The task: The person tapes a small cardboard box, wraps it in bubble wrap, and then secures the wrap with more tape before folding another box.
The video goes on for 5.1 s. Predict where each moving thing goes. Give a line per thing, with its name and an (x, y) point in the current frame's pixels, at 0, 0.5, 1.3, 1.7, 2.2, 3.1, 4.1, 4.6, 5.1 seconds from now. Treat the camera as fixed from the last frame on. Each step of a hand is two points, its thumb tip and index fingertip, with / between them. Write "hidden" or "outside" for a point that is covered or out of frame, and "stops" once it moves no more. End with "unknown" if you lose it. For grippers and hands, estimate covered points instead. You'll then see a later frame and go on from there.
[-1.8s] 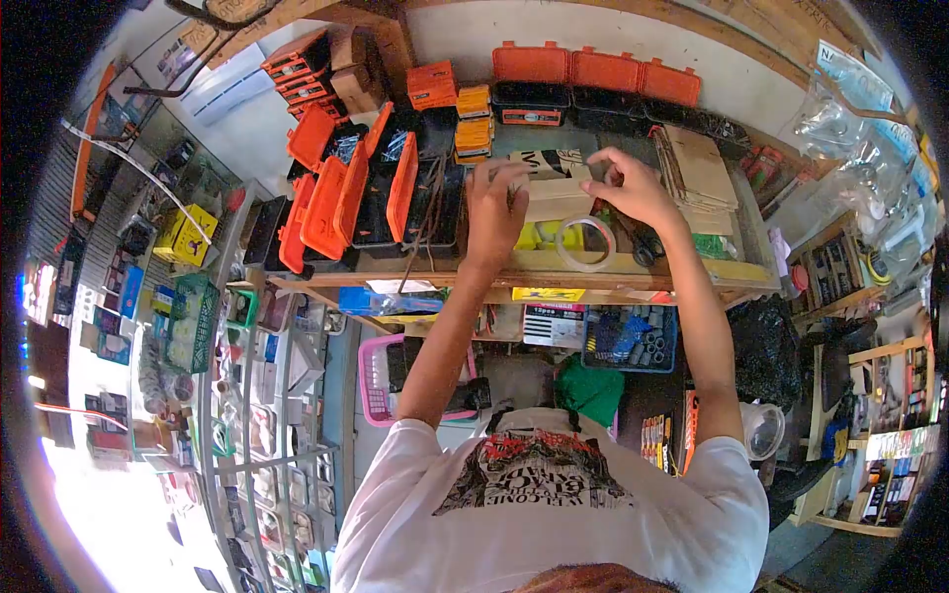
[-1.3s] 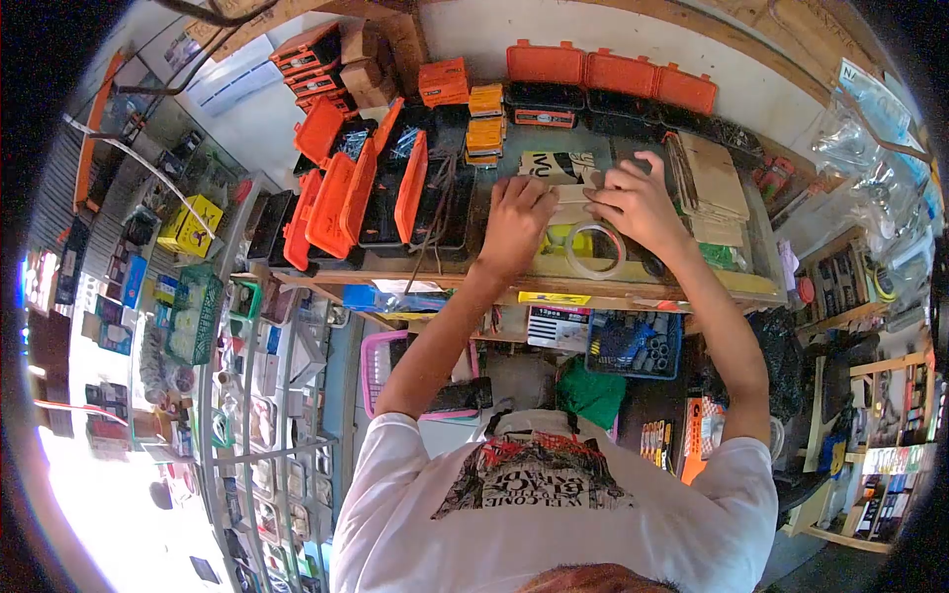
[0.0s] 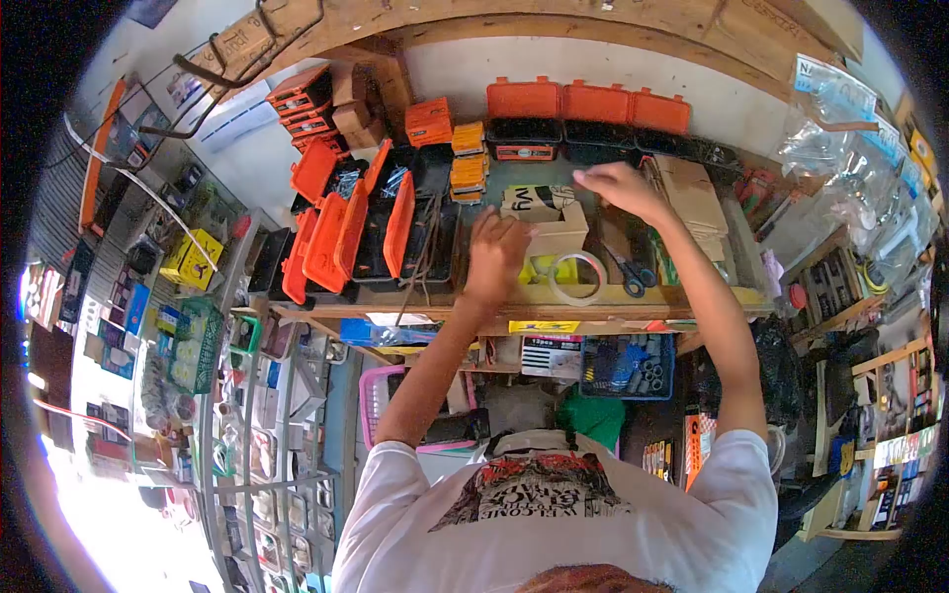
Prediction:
left hand: (531, 237)/(529, 232) (523, 233)/(515, 211) (536, 202)/(521, 211) (516, 204)/(511, 200) (525, 213)/(518, 203) (530, 218)/(521, 200) (581, 237)/(569, 202) stops
right hand: (578, 171)/(586, 193) (557, 211)/(570, 204) (550, 205)/(569, 201) (586, 201)/(607, 220) (570, 206)/(593, 228) (575, 212)/(588, 228) (626, 182)/(611, 190) (597, 204)/(594, 200) (588, 208)/(584, 200)

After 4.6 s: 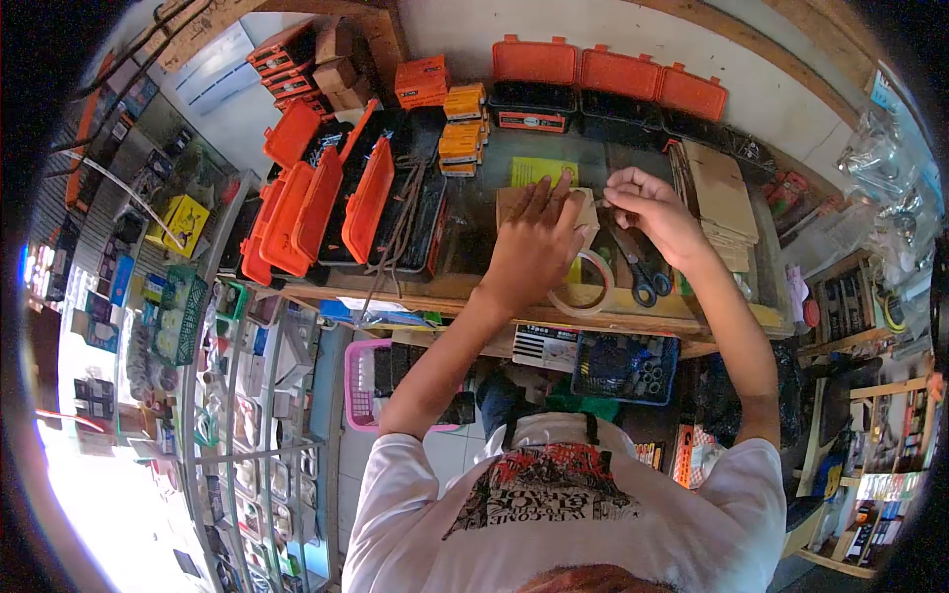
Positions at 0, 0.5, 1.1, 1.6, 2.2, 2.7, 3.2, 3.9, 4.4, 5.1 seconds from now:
left hand: (587, 233)/(579, 183) (586, 230)/(574, 183) (576, 237)/(583, 199) (576, 239)/(580, 207) (577, 237)/(569, 188) (576, 241)/(579, 195) (576, 245)/(584, 204) stops
right hand: (612, 192)/(608, 185) (600, 195)/(596, 184) (594, 194)/(594, 185) (598, 202)/(600, 186) (606, 191)/(605, 173) (598, 200)/(600, 184) (601, 215)/(605, 198) (602, 217)/(605, 199) (595, 211)/(607, 196) (612, 244)/(619, 182)

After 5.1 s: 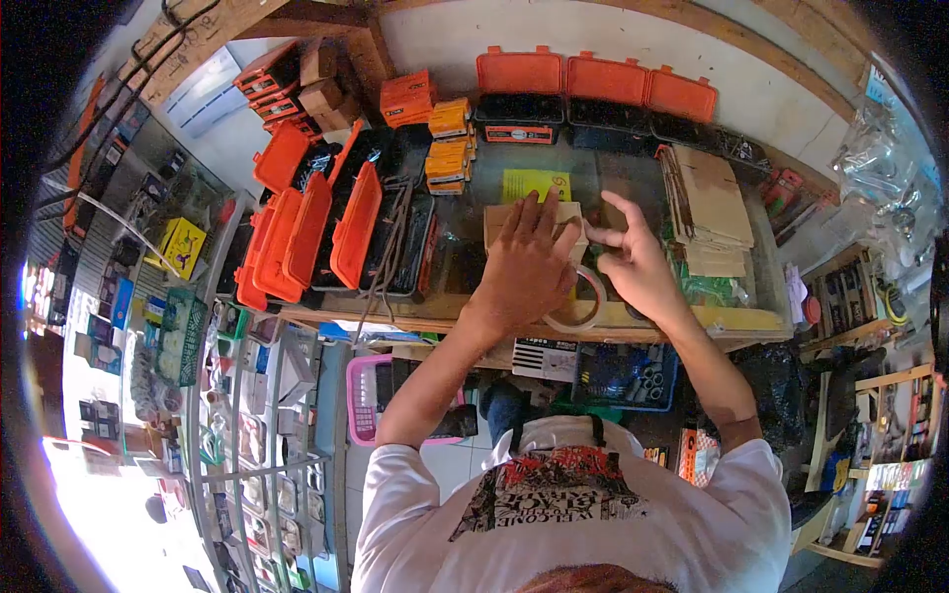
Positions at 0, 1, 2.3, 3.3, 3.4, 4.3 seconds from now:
small cardboard box: (537, 230) (536, 233) (555, 221) (591, 229) (599, 232) (623, 278)
roll of clear tape: (575, 299) (575, 299) (574, 303) (657, 296) (661, 297) (642, 312)
blue-handled scissors: (635, 292) (635, 292) (635, 292) hidden hidden (672, 366)
left hand: (567, 264)/(570, 220) (560, 263)/(566, 218) (544, 220)/(534, 195) (603, 260)/(586, 222) (613, 266)/(596, 223) (624, 317)/(624, 304)
right hand: (603, 259)/(608, 195) (612, 272)/(598, 208) (620, 303)/(614, 265) (671, 349)/(681, 323) (672, 352)/(683, 326) (647, 367)/(658, 346)

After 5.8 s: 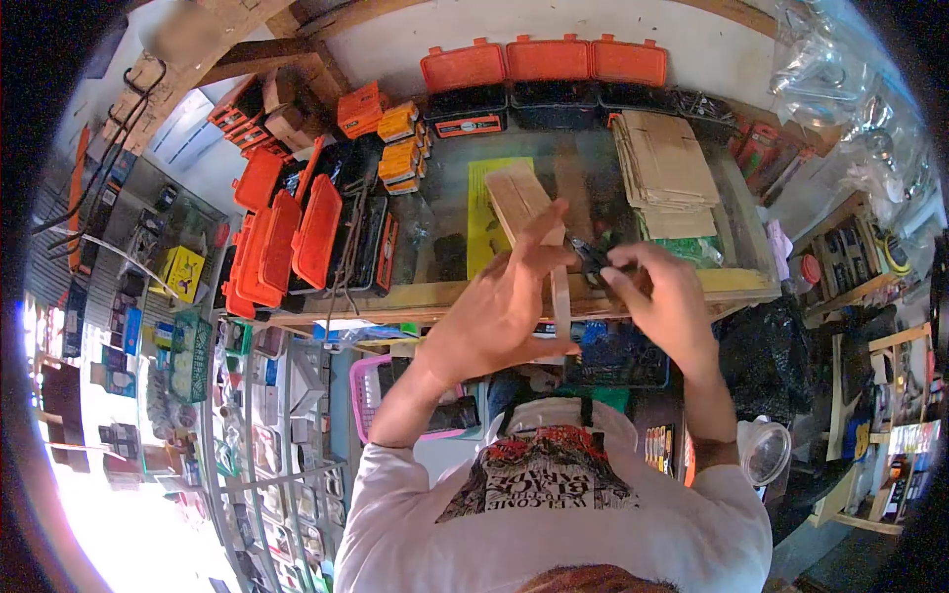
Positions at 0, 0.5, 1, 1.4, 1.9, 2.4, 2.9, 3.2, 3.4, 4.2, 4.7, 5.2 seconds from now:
roll of clear tape: (560, 301) (581, 231) (589, 209) (601, 213) (599, 203) (593, 194) (581, 205) (574, 204) stops
blue-handled scissors: (595, 259) (612, 250) (704, 213) (686, 208) (685, 201) (678, 205) (655, 255) (638, 250) stops
left hand: (570, 344)/(567, 249) (586, 289)/(615, 162) (593, 265)/(628, 140) (603, 269)/(643, 153) (598, 255)/(651, 139) (578, 226)/(642, 138) (569, 230)/(634, 155) (589, 209)/(615, 133) (588, 178)/(598, 126) (515, 275)/(538, 240) (515, 262)/(525, 210) (518, 261)/(529, 221)
right hand: (607, 282)/(615, 262) (626, 263)/(621, 236) (717, 259)/(707, 208) (707, 247)/(688, 211) (705, 230)/(686, 201) (693, 234)/(686, 203) (671, 277)/(677, 257) (647, 267)/(655, 245) (640, 255)/(652, 233) (556, 274)/(579, 264) (550, 254)/(561, 244) (556, 249)/(559, 240)

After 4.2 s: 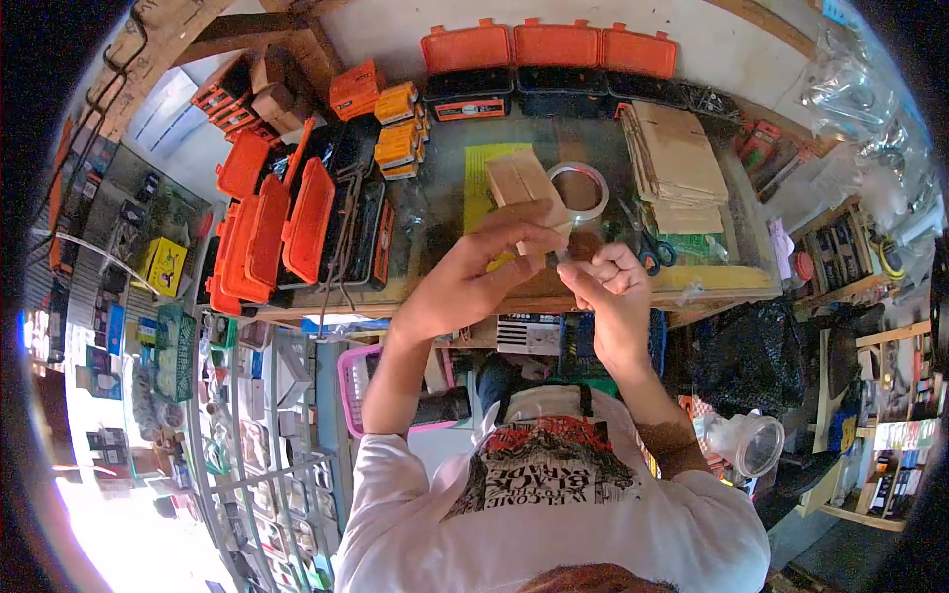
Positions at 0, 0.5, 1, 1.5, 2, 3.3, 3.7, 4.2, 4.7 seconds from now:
left hand: (532, 271)/(557, 234) (526, 255)/(539, 201) (529, 255)/(543, 213) (529, 254)/(542, 224) (534, 248)/(536, 227) (551, 245)/(544, 226) (550, 241)/(547, 210) (548, 233)/(538, 217) (546, 231)/(541, 211)
right hand: (572, 270)/(595, 260) (565, 248)/(576, 238) (571, 243)/(572, 233) (561, 238)/(573, 229) (556, 233)/(588, 243) (648, 266)/(652, 262) (701, 254)/(698, 251) (694, 282)/(689, 283) (700, 297)/(693, 297)

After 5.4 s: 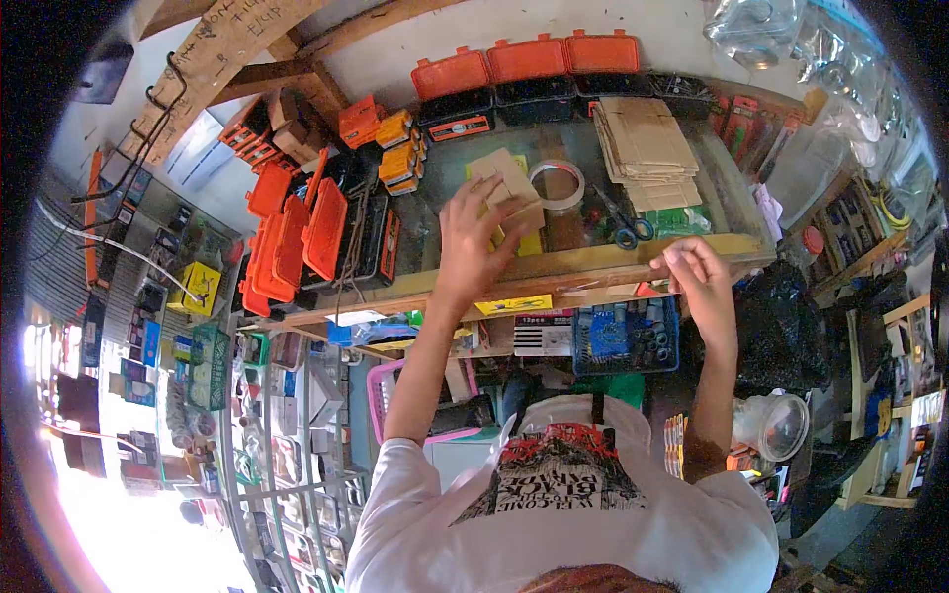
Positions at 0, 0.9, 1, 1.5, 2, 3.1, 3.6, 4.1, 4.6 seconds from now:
black bubble wrap sheet: (777, 329) (777, 329) (777, 329) (784, 332) (781, 340) (825, 354) (671, 465) (668, 390) (680, 420)
left hand: (519, 229)/(518, 205) (535, 228)/(532, 200) (518, 261)/(521, 234) (505, 312)/(512, 294) (501, 318)/(506, 300) (502, 322)/(505, 300) (601, 395)/(624, 416) (488, 305)/(565, 317) (566, 397)/(585, 382)
right hand: (671, 253)/(668, 253) (729, 334)/(734, 332) (743, 339)/(753, 338) (705, 337)/(728, 336) (724, 351)/(733, 344) (900, 398)/(900, 378) (842, 455)/(818, 415) (806, 478)/(796, 455) (803, 505)/(798, 494)

